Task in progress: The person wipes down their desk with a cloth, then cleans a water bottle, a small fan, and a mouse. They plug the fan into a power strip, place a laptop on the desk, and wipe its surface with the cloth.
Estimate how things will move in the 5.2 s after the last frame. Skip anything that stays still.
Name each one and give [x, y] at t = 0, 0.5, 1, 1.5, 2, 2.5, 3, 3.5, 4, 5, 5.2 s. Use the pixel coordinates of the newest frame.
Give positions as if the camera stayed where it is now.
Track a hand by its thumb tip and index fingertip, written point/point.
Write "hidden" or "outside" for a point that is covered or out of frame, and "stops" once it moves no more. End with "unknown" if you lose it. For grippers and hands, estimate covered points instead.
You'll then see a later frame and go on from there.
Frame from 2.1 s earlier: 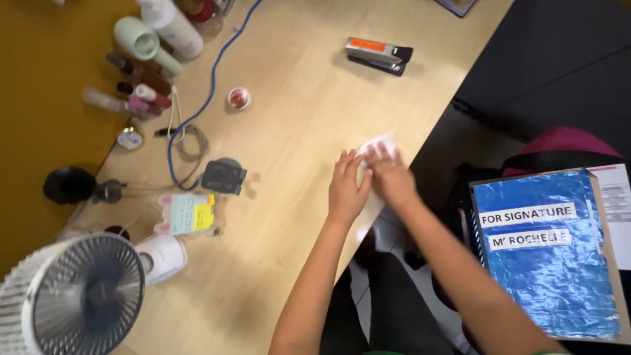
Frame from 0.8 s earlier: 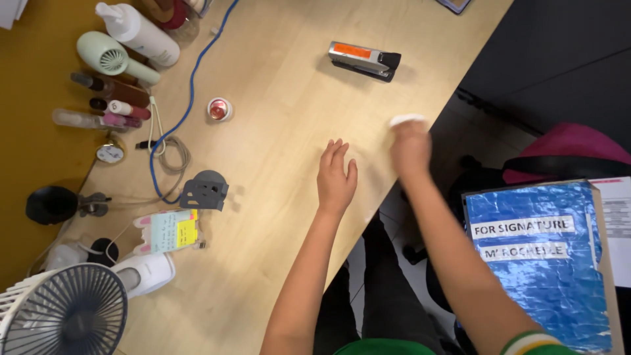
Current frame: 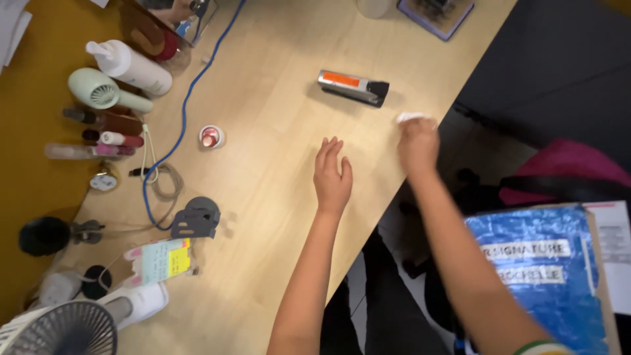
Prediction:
white cloth: [411, 119] [414, 69] [430, 45] outside [488, 3] [462, 39] outside [454, 76] [463, 50] outside outside
orange and black stapler: [353, 88] [365, 86] [351, 73] [343, 92] stops
purple ink pad with stamp: [436, 14] [436, 14] [436, 14] [436, 14] outside [437, 4] [422, 42] [437, 19] outside outside outside
white lidded tumbler: [375, 7] [375, 7] [375, 7] [375, 7] [375, 7] [375, 7] [375, 7] [375, 7] [375, 7] outside outside
left hand: [344, 159]/[341, 144] [381, 102]/[369, 93] [368, 92]/[367, 81] [441, 62]/[418, 15] [433, 50]/[405, 0] [441, 46]/outside [425, 87]/[387, 37] [440, 64]/[403, 18] [487, 1]/outside [354, 18]/outside [348, 22]/outside
right hand: [402, 130]/[400, 130] [408, 83]/[402, 72] [424, 73]/[416, 53] [490, 28]/[488, 3] [478, 30]/[468, 12] [459, 66]/[447, 49] outside [435, 101]/[441, 78] [430, 77]/[441, 51] [384, 15]/outside [370, 0]/outside

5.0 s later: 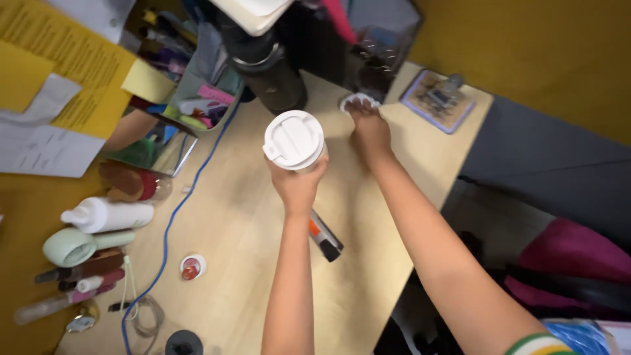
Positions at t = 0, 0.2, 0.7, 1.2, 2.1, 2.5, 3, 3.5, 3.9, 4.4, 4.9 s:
white cloth: [359, 103] [345, 96] [416, 137] [436, 126] [331, 135] [324, 156] [452, 159] [440, 174] [416, 168] [416, 192] [309, 241]
white lidded tumbler: [295, 143] [287, 147] [350, 127] [398, 102] [403, 107] stops
left hand: [325, 155]/[282, 136] [319, 159]/[277, 142] [371, 144]/[328, 119] [410, 128]/[371, 95] [303, 192]/[287, 177] [309, 173]/[298, 159] [411, 195]/[405, 171] [407, 181]/[402, 163] [397, 186]/[392, 169] [392, 177]/[397, 171] [287, 250]/[288, 243]
right hand: [361, 128]/[347, 105] [347, 115]/[331, 98] [406, 157]/[403, 137] [423, 148]/[424, 127] [332, 160]/[314, 142] [326, 180]/[313, 166] [440, 182]/[437, 157] [442, 185]/[442, 169] [407, 187]/[411, 166] [432, 191]/[424, 174] [323, 246]/[322, 228]

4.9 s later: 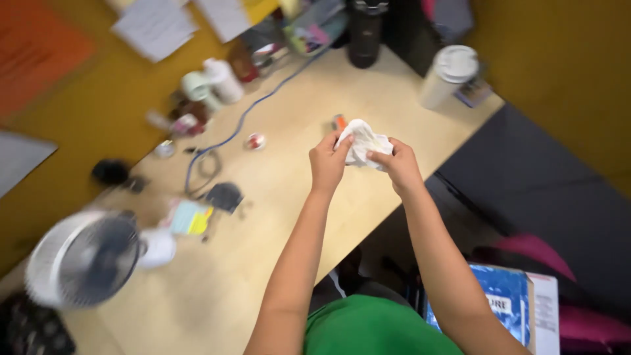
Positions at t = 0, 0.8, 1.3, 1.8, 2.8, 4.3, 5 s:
white cloth: [363, 144] [124, 305] outside outside outside [377, 71] [371, 84]
black water bottle: [366, 32] [366, 32] [366, 32] [366, 32] [366, 32] [366, 32] [334, 54]
left hand: [351, 137]/[350, 137] [133, 314]/[119, 306] outside outside outside [361, 63]/[340, 35] [345, 59]/[312, 31]
right hand: [369, 154]/[371, 145] [141, 303]/[150, 301] outside outside outside [384, 68]/[389, 60] [375, 78]/[378, 74]

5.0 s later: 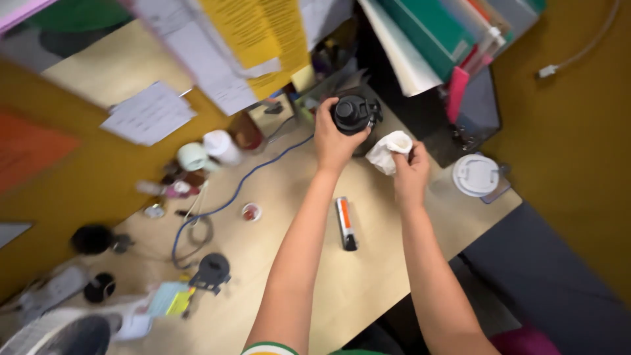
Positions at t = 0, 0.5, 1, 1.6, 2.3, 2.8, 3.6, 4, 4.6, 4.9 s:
white cloth: [389, 152] [327, 196] [297, 296] [302, 305] [283, 311] [282, 309] [284, 300] [281, 315] [297, 277] [298, 268]
black water bottle: [355, 118] [290, 231] [269, 296] [269, 314] [274, 293] [272, 297] [273, 292] [274, 288] [278, 289] [280, 291]
left hand: [366, 128]/[335, 101] [308, 236]/[273, 209] [291, 294]/[254, 281] [283, 317]/[254, 294] [283, 298]/[257, 288] [290, 305]/[256, 293] [294, 300]/[260, 292] [286, 297]/[259, 288] [292, 296]/[256, 280] [296, 305]/[260, 281]
right hand: [394, 147]/[398, 143] [332, 196]/[337, 192] [300, 292]/[308, 288] [303, 300]/[311, 294] [287, 323]/[278, 312] [284, 323]/[280, 317] [288, 309]/[284, 305] [286, 324]/[280, 321] [289, 293]/[301, 265] [300, 279]/[297, 264]

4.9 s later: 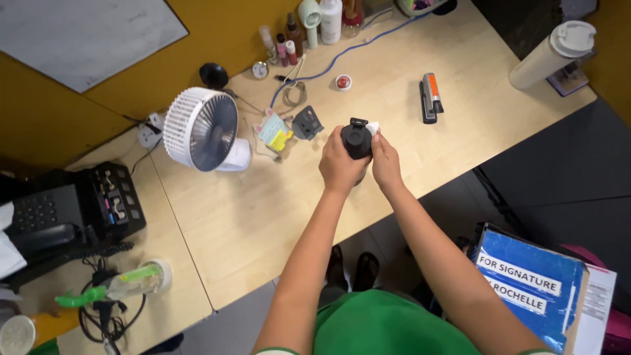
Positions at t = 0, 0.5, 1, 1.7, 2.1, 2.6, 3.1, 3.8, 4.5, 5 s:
white cloth: [373, 128] [397, 79] [420, 31] [422, 48] [414, 61] [444, 61] outside outside [464, 16] [455, 61]
black water bottle: [357, 142] [378, 85] [393, 26] [389, 16] stops
left hand: [372, 153]/[343, 126] [394, 95]/[367, 68] [405, 41]/[380, 10] [423, 20]/outside [420, 78]/[411, 63] [450, 59]/[434, 49] [475, 29]/[458, 12] [467, 14]/outside [456, 30]/[454, 14] [443, 51]/[446, 31]
right hand: [376, 134]/[370, 128] [396, 88]/[397, 89] [422, 39]/[424, 37] [429, 54]/[427, 53] [409, 82]/[405, 69] [430, 78]/[433, 65] [451, 27]/[459, 11] [442, 25]/[446, 9] [446, 46]/[451, 25] [439, 78]/[445, 60]

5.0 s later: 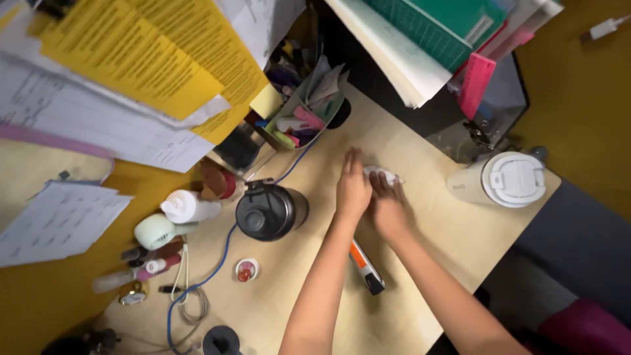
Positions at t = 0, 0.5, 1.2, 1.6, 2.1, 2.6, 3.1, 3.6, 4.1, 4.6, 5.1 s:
white cloth: [382, 176] [362, 186] [354, 175] [408, 223] [377, 295] [355, 249] [355, 187] [337, 176] [348, 209] [373, 164] [393, 134]
black water bottle: [270, 210] [270, 210] [270, 210] [270, 210] [270, 210] [270, 210] [270, 210] [270, 210] [281, 217] [338, 150] [368, 102]
left hand: [363, 172]/[357, 149] [383, 187]/[361, 167] [377, 202]/[362, 181] [424, 247]/[412, 223] [387, 316]/[380, 303] [361, 273]/[352, 251] [369, 210]/[354, 189] [332, 248]/[326, 235] [315, 228]/[255, 208] [361, 169]/[316, 135] [386, 127]/[341, 92]
right hand: [371, 200]/[370, 177] [360, 211]/[362, 188] [350, 195]/[345, 174] [392, 243]/[397, 222] [369, 311]/[371, 287] [346, 266]/[347, 244] [355, 206]/[356, 186] [342, 201]/[328, 182] [350, 218]/[350, 206] [376, 159]/[374, 155] [394, 129]/[395, 128]

